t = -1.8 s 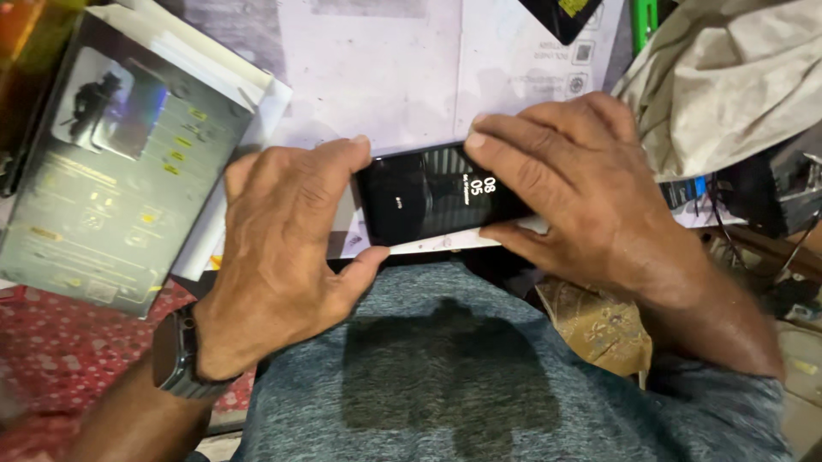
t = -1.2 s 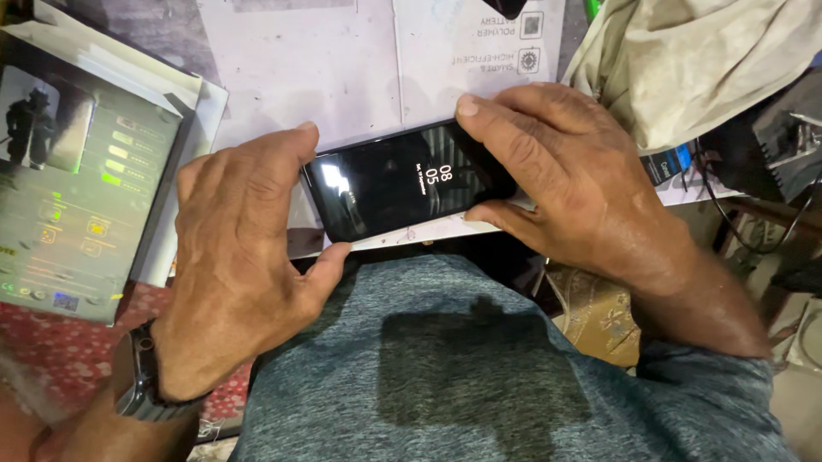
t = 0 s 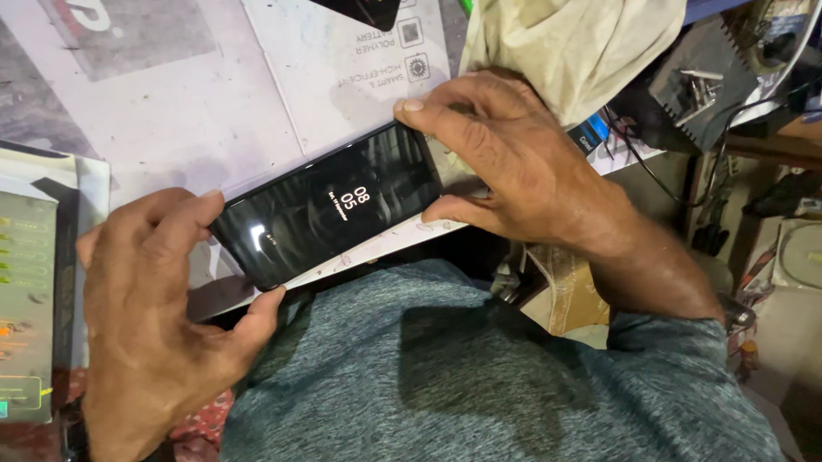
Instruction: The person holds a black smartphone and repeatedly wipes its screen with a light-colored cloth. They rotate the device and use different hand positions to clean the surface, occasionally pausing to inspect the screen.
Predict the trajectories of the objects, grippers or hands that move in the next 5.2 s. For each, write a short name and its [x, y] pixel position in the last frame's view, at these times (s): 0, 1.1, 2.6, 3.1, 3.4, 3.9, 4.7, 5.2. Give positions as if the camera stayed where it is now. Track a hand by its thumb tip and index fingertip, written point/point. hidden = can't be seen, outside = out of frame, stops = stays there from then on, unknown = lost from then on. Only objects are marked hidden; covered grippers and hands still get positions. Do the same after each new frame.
black smartphone: [326, 205] [341, 196] [343, 195] [342, 200] [339, 202] [336, 203] stops
left hand: [277, 294]/[213, 193] [286, 289]/[219, 205] [285, 298]/[239, 224] [284, 299]/[239, 226] [285, 303]/[239, 225] [281, 301]/[235, 226] stops
right hand: [426, 230]/[408, 112] [439, 223]/[427, 100] [446, 223]/[430, 104] [439, 226]/[430, 103] [440, 225]/[424, 108] [453, 231]/[463, 182] [437, 229]/[434, 140] [443, 232]/[444, 181]

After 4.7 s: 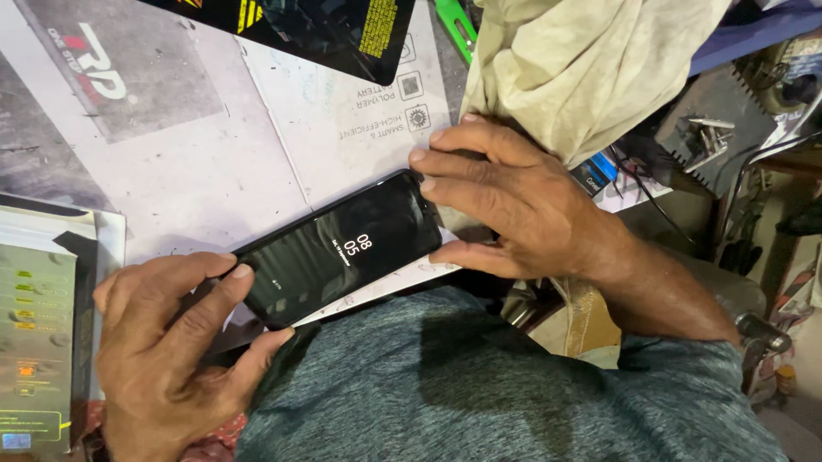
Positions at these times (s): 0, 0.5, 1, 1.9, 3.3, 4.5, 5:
right hand: [436, 267]/[430, 187] [443, 268]/[443, 222] [442, 270]/[435, 211] [443, 265]/[430, 197] [447, 264]/[447, 220] [444, 270]/[429, 215] [442, 274]/[422, 216]

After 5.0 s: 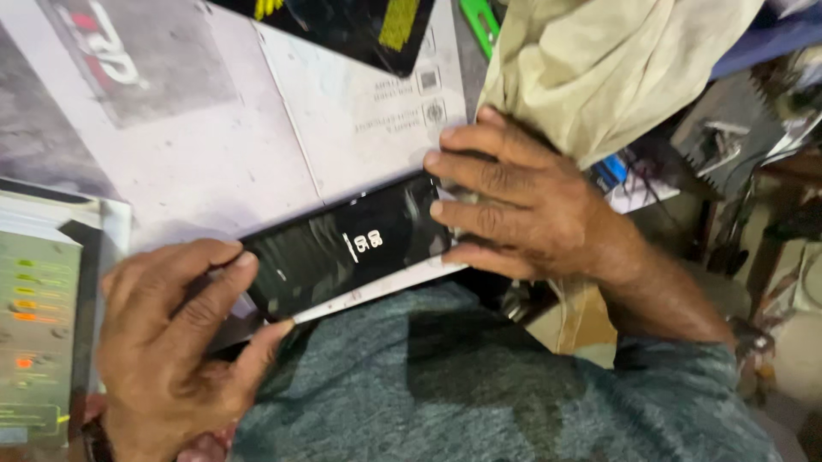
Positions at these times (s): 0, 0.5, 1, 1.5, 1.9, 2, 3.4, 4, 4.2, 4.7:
left hand: [285, 326]/[249, 262] [278, 327]/[243, 262] [285, 327]/[247, 258] [285, 331]/[244, 267] [283, 332]/[239, 264] [283, 332]/[239, 263] [272, 335]/[234, 274] [274, 331]/[232, 265] stops
right hand: [446, 267]/[430, 207] [448, 263]/[464, 217] [451, 271]/[452, 224] [429, 293]/[420, 221] [428, 302]/[407, 216] [430, 300]/[396, 214] [422, 306]/[384, 219] [425, 301]/[399, 221] [429, 278]/[398, 218] [434, 274]/[405, 219]

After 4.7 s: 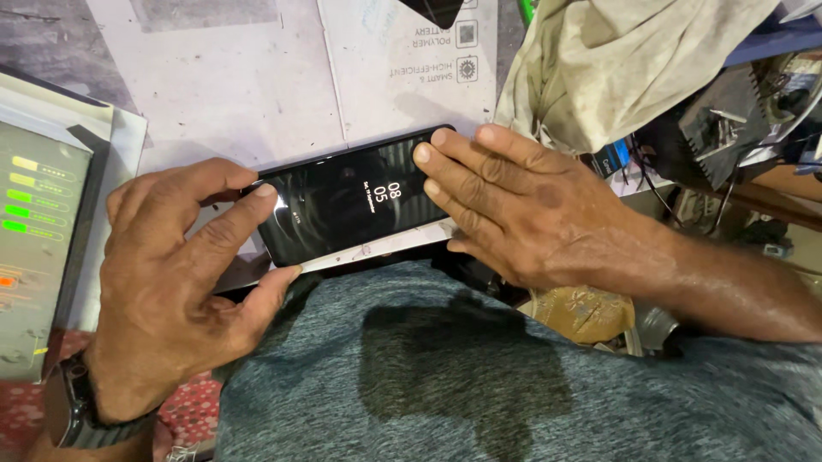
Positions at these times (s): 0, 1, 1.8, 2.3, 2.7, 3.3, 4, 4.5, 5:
left hand: [291, 278]/[267, 196] [283, 277]/[263, 207] [286, 278]/[266, 205] [242, 233]/[269, 198] [239, 230]/[269, 200] [249, 236]/[275, 206] [284, 289]/[265, 203] [296, 283]/[223, 179] [299, 283]/[234, 176]
right hand: [451, 242]/[433, 180] [468, 249]/[438, 194] [455, 254]/[440, 189] [453, 259]/[437, 190] [456, 259]/[440, 190] [454, 267]/[433, 192] [453, 268]/[424, 192] [449, 272]/[421, 196] [439, 279]/[416, 199]

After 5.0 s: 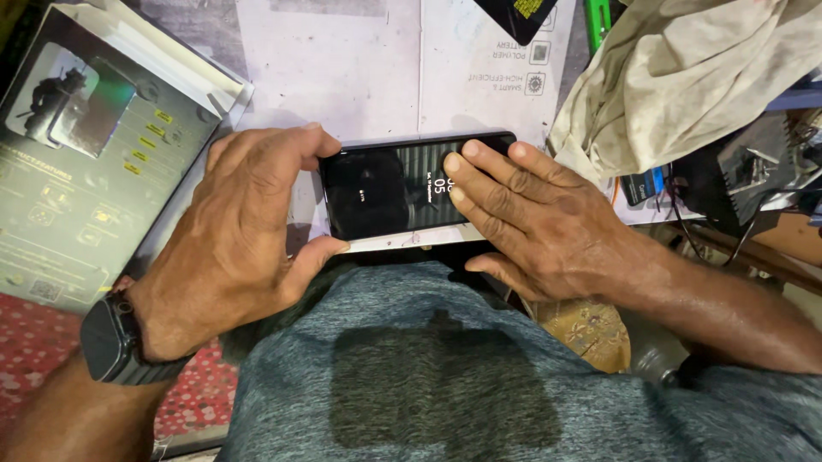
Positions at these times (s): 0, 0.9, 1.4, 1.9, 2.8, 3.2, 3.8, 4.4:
left hand: [345, 253]/[324, 135] [350, 253]/[330, 133] [353, 253]/[328, 130] [350, 251]/[329, 140] [348, 254]/[323, 148] [352, 251]/[321, 146] [352, 243]/[325, 143] [354, 247]/[302, 136]
right hand: [468, 270]/[458, 191] [457, 276]/[444, 197] [452, 278]/[438, 200] [446, 275]/[432, 199] [416, 291]/[390, 219] [410, 287]/[378, 225] [397, 285]/[350, 232] [423, 299]/[387, 226]

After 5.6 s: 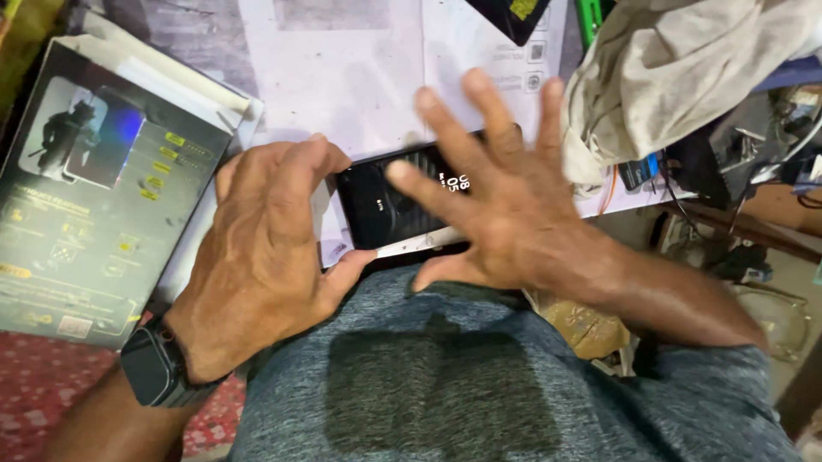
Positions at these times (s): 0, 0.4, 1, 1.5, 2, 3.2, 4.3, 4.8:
black smartphone: [433, 189] [435, 186] [436, 186] [426, 187] [432, 188] [432, 187] [429, 178] [438, 172]
left hand: [372, 257]/[321, 143] [376, 253]/[321, 138] [375, 249]/[331, 145] [362, 251]/[349, 147] [362, 256]/[342, 148] [362, 248]/[343, 148] [364, 253]/[339, 154] [374, 235]/[344, 148]
right hand: [419, 295]/[392, 164] [492, 224]/[498, 135] [485, 255]/[479, 191] [501, 271]/[461, 213] [477, 289]/[435, 227] [489, 274]/[454, 229] [533, 256]/[520, 191] [494, 261]/[492, 175]

